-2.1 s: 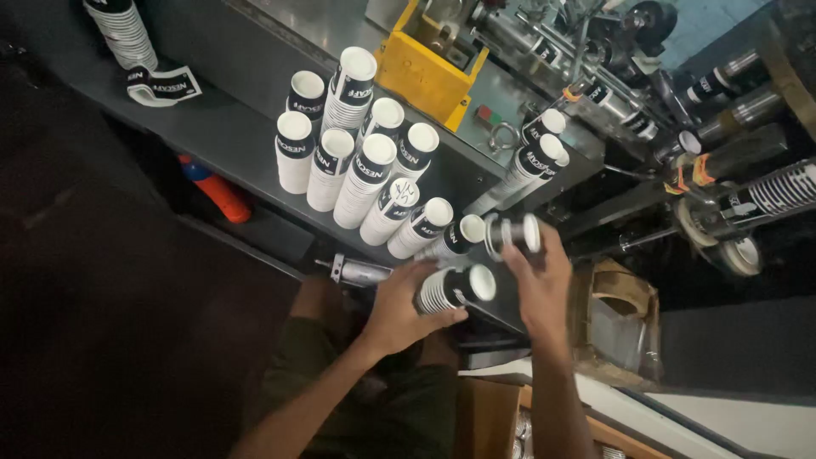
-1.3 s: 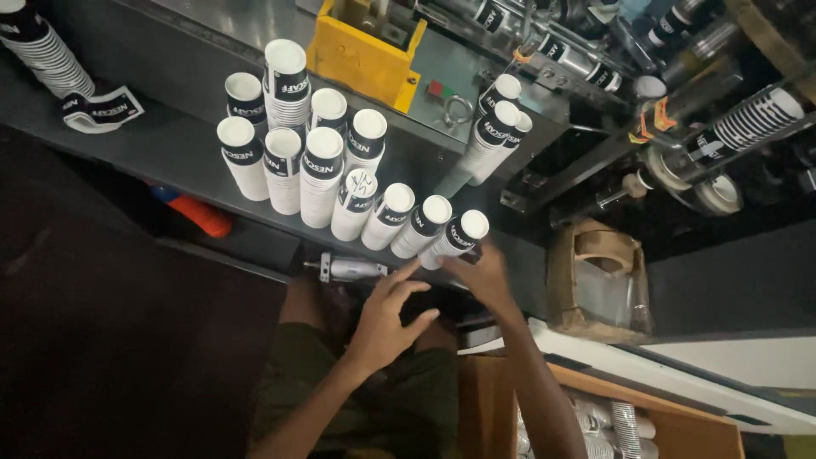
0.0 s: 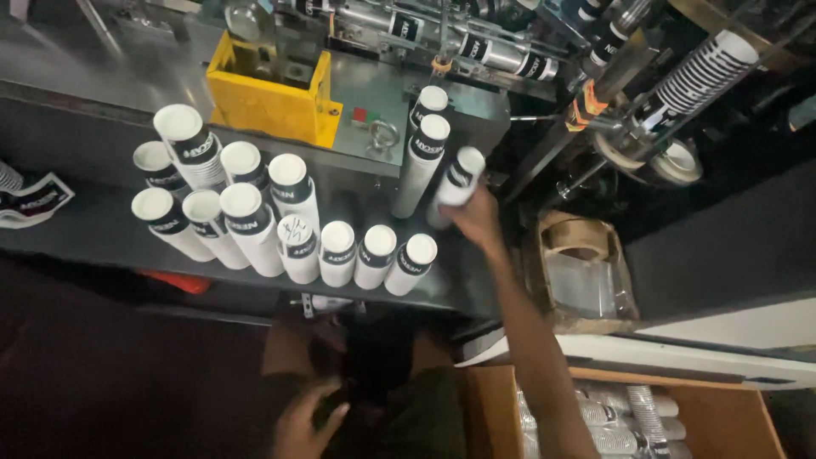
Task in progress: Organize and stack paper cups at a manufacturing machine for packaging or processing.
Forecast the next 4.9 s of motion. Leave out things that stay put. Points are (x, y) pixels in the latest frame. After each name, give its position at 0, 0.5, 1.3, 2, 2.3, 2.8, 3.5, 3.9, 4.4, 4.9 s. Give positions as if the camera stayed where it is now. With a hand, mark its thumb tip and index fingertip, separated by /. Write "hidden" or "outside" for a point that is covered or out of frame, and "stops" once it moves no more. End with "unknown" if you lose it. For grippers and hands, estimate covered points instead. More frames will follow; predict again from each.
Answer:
stack of paper cups: (455, 186) (449, 257) (438, 261) stops
stack of paper cups: (420, 166) (420, 166) (427, 150) (509, 116) (559, 277) (500, 278) (484, 268) (470, 267) stops
stack of paper cups: hidden hidden hidden hidden hidden (429, 341) (473, 339) (476, 339) (512, 294) (514, 281)
left hand: (343, 402)/(333, 382) (436, 350)/(429, 322) (406, 373)/(401, 347) (361, 384)/(355, 357) (459, 379)/(433, 317) (437, 353)/(423, 324) (483, 359)/(473, 299) (482, 361)/(471, 306) (457, 382)/(440, 325) (406, 380)/(396, 339)
right hand: (439, 203)/(459, 173) (437, 286)/(452, 251) (434, 133)/(458, 104) (449, 186)/(458, 162) (488, 337)/(493, 302) (466, 311)/(474, 291) (486, 274)/(505, 248) (510, 277)/(532, 253) (486, 307)/(493, 297) (680, 107)/(735, 68)

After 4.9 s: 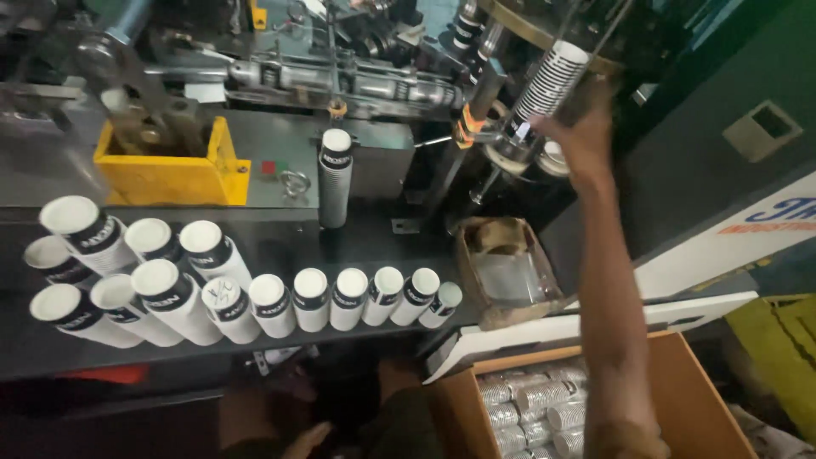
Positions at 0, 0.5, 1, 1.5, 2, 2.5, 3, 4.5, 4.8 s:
stack of paper cups: (441, 305) (441, 305) (441, 305) (430, 300) stops
stack of paper cups: (546, 87) (485, 219) (421, 359) (406, 364) (429, 344) (322, 131) (318, 120) stops
clear plastic sleeve: hidden hidden hidden hidden hidden hidden (493, 268) (428, 413) (439, 310)
left hand: (359, 426)/(342, 385) (319, 382)/(304, 347) (407, 396)/(386, 347) (415, 387)/(399, 346) (426, 370)/(401, 323) (309, 432)/(289, 394) (302, 444)/(295, 418) (414, 394)/(408, 405) (417, 301)/(420, 295)
right hand: (536, 119)/(569, 81) (466, 155)/(517, 68) (420, 383)/(427, 338) (417, 317)/(429, 309) (432, 364)/(435, 326) (305, 147)/(317, 115) (499, 225)/(498, 223) (452, 386)/(447, 387) (457, 279)/(445, 272)

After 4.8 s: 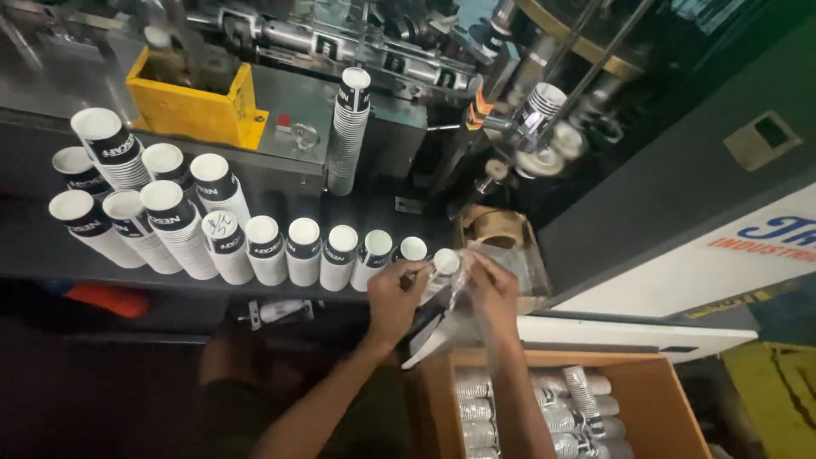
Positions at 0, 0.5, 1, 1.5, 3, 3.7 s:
stack of paper cups: (440, 273) (430, 313) (434, 397) (558, 440) hidden hidden
clear plastic sleeve: (449, 287) (426, 316) (432, 393) (558, 440) hidden hidden
clear plastic sleeve: hidden hidden hidden hidden (395, 311) (400, 356)
left hand: (429, 274)/(432, 270) (406, 315)/(390, 300) (414, 351)/(420, 358) (453, 352)/(453, 335) (356, 317)/(353, 340) (383, 328)/(381, 346)
right hand: (470, 259)/(460, 253) (440, 307)/(439, 294) (419, 325)/(408, 327) (505, 400)/(500, 373) (466, 312)/(471, 296) (412, 349)/(419, 329)

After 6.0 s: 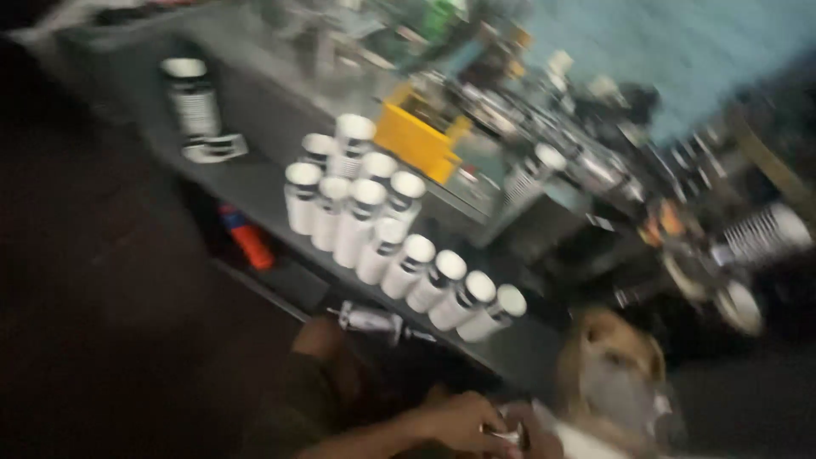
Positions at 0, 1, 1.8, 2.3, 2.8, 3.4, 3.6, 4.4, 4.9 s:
stack of paper cups: (491, 314) (491, 314) (491, 314) (491, 314) (501, 337) (545, 442) (497, 458) outside outside
clear plastic sleeve: hidden (565, 388) (457, 449) (520, 353) (499, 327) (547, 441) (499, 453) outside outside
clear plastic sleeve: hidden hidden hidden hidden hidden hidden hidden (658, 394) (685, 402)
left hand: (502, 441)/(495, 427) (527, 383)/(515, 360) (458, 420)/(443, 423) (497, 313)/(487, 311) (470, 348)/(465, 339) (494, 352)/(507, 366) (515, 391)/(511, 391) outside (627, 372)/(617, 364)
right hand: (503, 445)/(513, 415) (554, 410)/(565, 393) (467, 447)/(468, 442) (530, 303)/(525, 295) (506, 354)/(504, 331) (498, 373)/(496, 366) (526, 397)/(496, 388) (644, 410)/(645, 400) (642, 412)/(645, 392)

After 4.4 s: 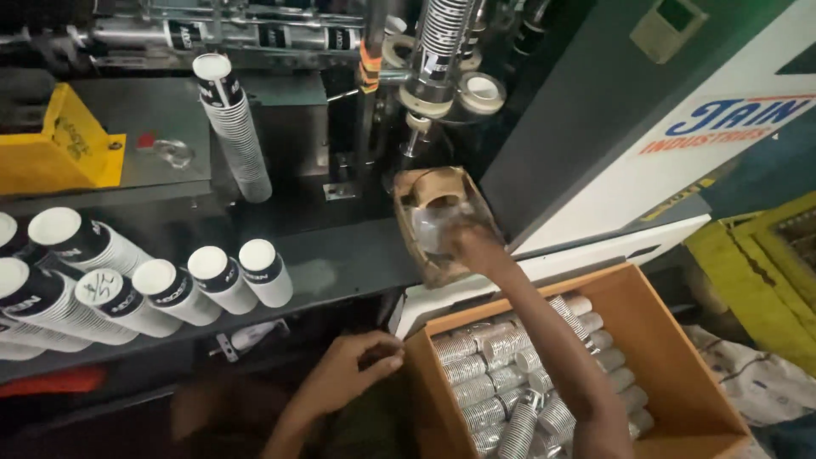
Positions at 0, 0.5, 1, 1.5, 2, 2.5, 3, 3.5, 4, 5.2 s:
stack of paper cups: (265, 273) (265, 273) (265, 273) (265, 273) (265, 273) (308, 296) (339, 392) (503, 393) (515, 390) hidden
clear plastic sleeve: (437, 229) (440, 229) (332, 307) (302, 383) (237, 305) (305, 288) (326, 397) (502, 394) (515, 390) hidden
clear plastic sleeve: hidden hidden hidden hidden hidden hidden hidden hidden (449, 232) (277, 418)
left hand: (396, 359)/(397, 348) (416, 226)/(410, 224) (298, 341)/(303, 353) (308, 345)/(299, 357) (234, 285)/(237, 282) (275, 328)/(270, 322) (311, 354)/(316, 351) (349, 370)/(349, 361) (343, 364)/(347, 357) (271, 388)/(278, 393)
right hand: (453, 239)/(450, 231) (443, 247)/(439, 229) (356, 327)/(354, 298) (328, 402)/(328, 394) (278, 257)/(265, 249) (331, 298)/(332, 291) (316, 358)/(306, 352) (454, 376)/(447, 362) (462, 229)/(457, 223) (313, 367)/(317, 376)

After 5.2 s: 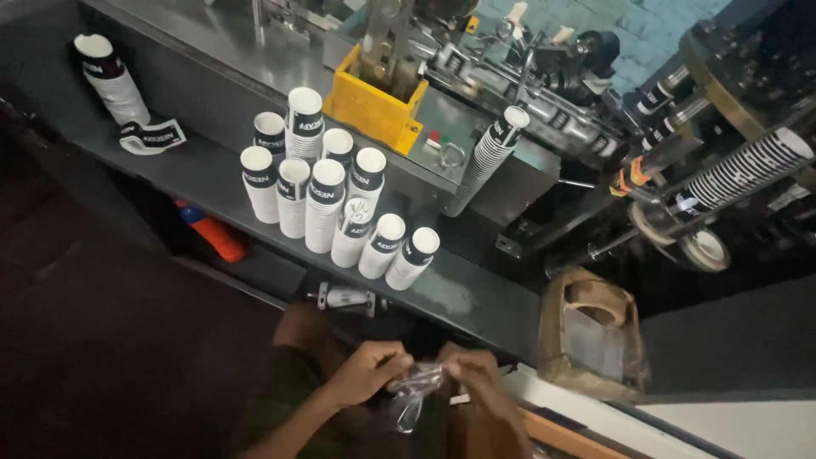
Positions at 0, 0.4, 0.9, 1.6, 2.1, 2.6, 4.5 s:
stack of paper cups: (413, 258) (413, 258) (435, 290) (479, 437) outside hidden hidden
clear plastic sleeve: (414, 389) (443, 296) (453, 286) (484, 441) outside hidden hidden
clear plastic sleeve: hidden hidden hidden hidden (606, 344) (506, 319) (386, 376)
left hand: (414, 361)/(409, 369) (407, 258)/(401, 261) (400, 300)/(399, 298) (460, 415)/(455, 410) (486, 414)/(485, 404) (487, 335)/(470, 327) (369, 351)/(373, 360)
right hand: (442, 369)/(436, 378) (448, 243)/(441, 238) (440, 311)/(442, 305) (455, 427)/(469, 394) (610, 359)/(611, 349) (511, 355)/(516, 344) unknown

